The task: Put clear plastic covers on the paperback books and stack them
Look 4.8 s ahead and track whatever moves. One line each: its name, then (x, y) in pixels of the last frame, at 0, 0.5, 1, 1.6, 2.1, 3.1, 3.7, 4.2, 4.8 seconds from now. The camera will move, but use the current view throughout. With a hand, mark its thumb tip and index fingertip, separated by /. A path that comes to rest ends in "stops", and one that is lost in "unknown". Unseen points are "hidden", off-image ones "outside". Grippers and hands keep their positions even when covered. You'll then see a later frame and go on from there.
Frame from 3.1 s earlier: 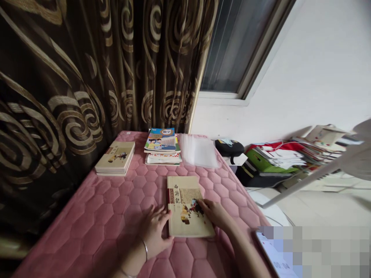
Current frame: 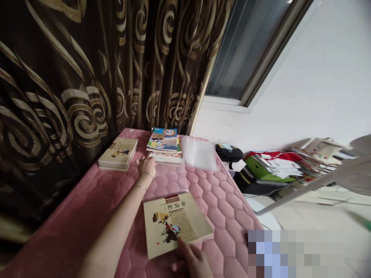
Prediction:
beige illustrated paperback book: hidden hidden (169, 219) (169, 216) (169, 217) (169, 216) (170, 211) stops
clear plastic book cover: (164, 178) (172, 178) (170, 178) (170, 178) (170, 178) (170, 178) (174, 175) (172, 176) (168, 177)
left hand: (154, 162)/(155, 164) (162, 160)/(164, 161) (171, 201)/(172, 196) (163, 256)/(171, 209) (163, 252)/(170, 209) (152, 197)/(152, 198) (151, 183)/(146, 179) unknown

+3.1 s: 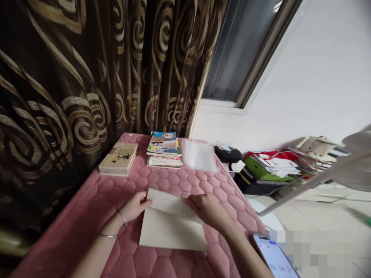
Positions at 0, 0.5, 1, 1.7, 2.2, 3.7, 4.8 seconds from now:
beige illustrated paperback book: (173, 221) (173, 215) (173, 215) (173, 216) (172, 215) (173, 213) (174, 212)
clear plastic book cover: (173, 182) (176, 179) (173, 179) (169, 180) (171, 179) (172, 175) (174, 174)
left hand: (155, 201)/(155, 203) (153, 187)/(147, 183) unknown
right hand: (187, 197)/(188, 204) (164, 203)/(159, 189) (163, 205)/(158, 189) (166, 206)/(156, 191) (170, 202)/(164, 189) (190, 183)/(191, 187) (191, 184)/(192, 190)

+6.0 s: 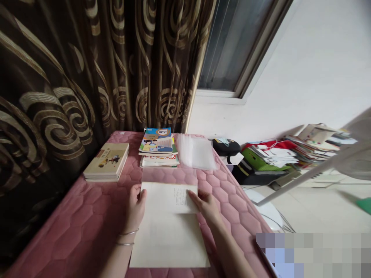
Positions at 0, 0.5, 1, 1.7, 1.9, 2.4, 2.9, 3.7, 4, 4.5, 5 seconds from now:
left hand: (146, 189)/(143, 187) (147, 190)/(145, 190) (146, 189)/(141, 200) (146, 189)/(141, 199) (146, 189)/(140, 200) (147, 189)/(141, 200) (147, 189)/(142, 199) (147, 190)/(143, 198) (146, 190)/(143, 198) (148, 190)/(147, 196) (147, 190)/(147, 195)

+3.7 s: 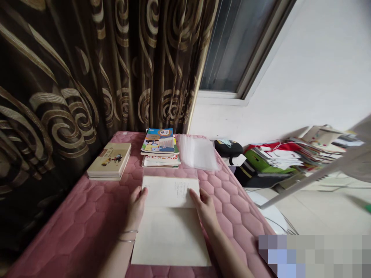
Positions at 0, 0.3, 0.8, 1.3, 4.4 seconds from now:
left hand: (149, 188)/(145, 197) (148, 188)/(145, 196) (149, 189)/(148, 194) (149, 188)/(148, 193) (149, 189)/(151, 189)

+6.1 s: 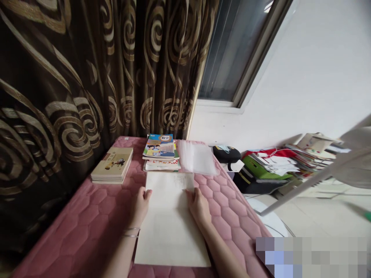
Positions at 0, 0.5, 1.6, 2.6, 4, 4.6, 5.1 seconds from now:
left hand: (150, 190)/(148, 195) (147, 191)/(146, 189) (171, 196)/(173, 183) (173, 191)/(171, 180) (169, 190)/(169, 181) (160, 189)/(158, 180) (152, 199)/(150, 190)
right hand: (189, 190)/(190, 195) (187, 192)/(186, 186) (162, 187)/(162, 181) (177, 190)/(182, 181) (176, 189)/(178, 180) (168, 188)/(173, 180) (174, 188)/(182, 181)

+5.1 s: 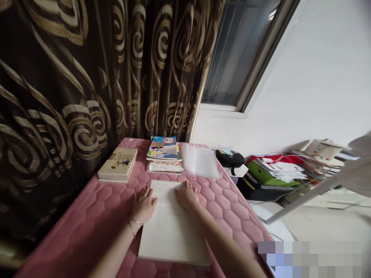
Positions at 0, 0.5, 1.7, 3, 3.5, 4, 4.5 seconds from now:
left hand: (155, 198)/(153, 189) (154, 201)/(153, 193) (154, 201)/(153, 196) (172, 200)/(172, 197) (191, 203)/(189, 199) stops
right hand: (177, 189)/(184, 182) (150, 185)/(158, 179) (151, 190)/(156, 186) (191, 196)/(185, 196) (190, 191)/(193, 188) (189, 190)/(194, 188) (189, 181)/(194, 183)

